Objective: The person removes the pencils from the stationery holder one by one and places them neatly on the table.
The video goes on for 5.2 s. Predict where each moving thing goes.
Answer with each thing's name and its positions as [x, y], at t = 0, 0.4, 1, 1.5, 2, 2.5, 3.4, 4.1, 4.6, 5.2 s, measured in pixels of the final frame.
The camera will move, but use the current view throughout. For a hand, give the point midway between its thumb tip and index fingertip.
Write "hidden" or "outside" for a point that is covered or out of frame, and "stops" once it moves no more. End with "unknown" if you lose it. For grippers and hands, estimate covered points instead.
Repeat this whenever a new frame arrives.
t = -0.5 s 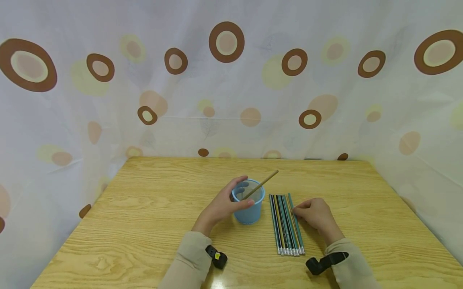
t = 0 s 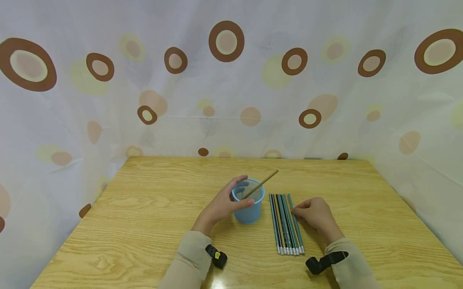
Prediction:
right hand: [296, 209] [297, 208] [297, 205] [295, 199] [293, 192] [289, 187] [278, 186] [270, 186] [267, 184] [265, 182]

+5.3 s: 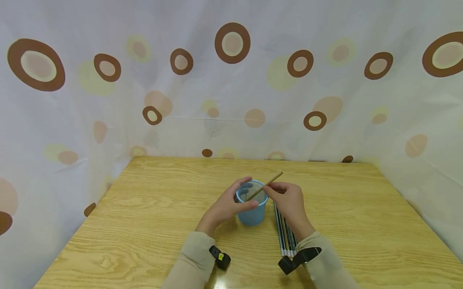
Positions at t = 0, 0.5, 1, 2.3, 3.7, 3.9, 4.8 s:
yellow pencil: [263, 188] [264, 187] [267, 187] [275, 185] [294, 179] [299, 176] [307, 177]
right hand: [269, 184] [269, 184] [271, 183] [279, 181] [299, 176] [303, 174] [310, 170]

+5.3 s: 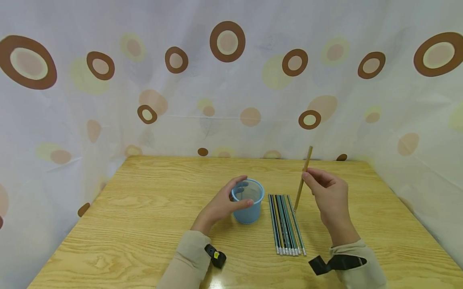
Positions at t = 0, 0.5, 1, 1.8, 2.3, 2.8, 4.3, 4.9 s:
yellow pencil: [303, 180] [302, 186] [302, 195] [301, 209] [300, 214] [299, 219] [299, 225] [298, 226]
right hand: [305, 170] [305, 175] [305, 180] [301, 193] [300, 199] [299, 204] [299, 211] [298, 213]

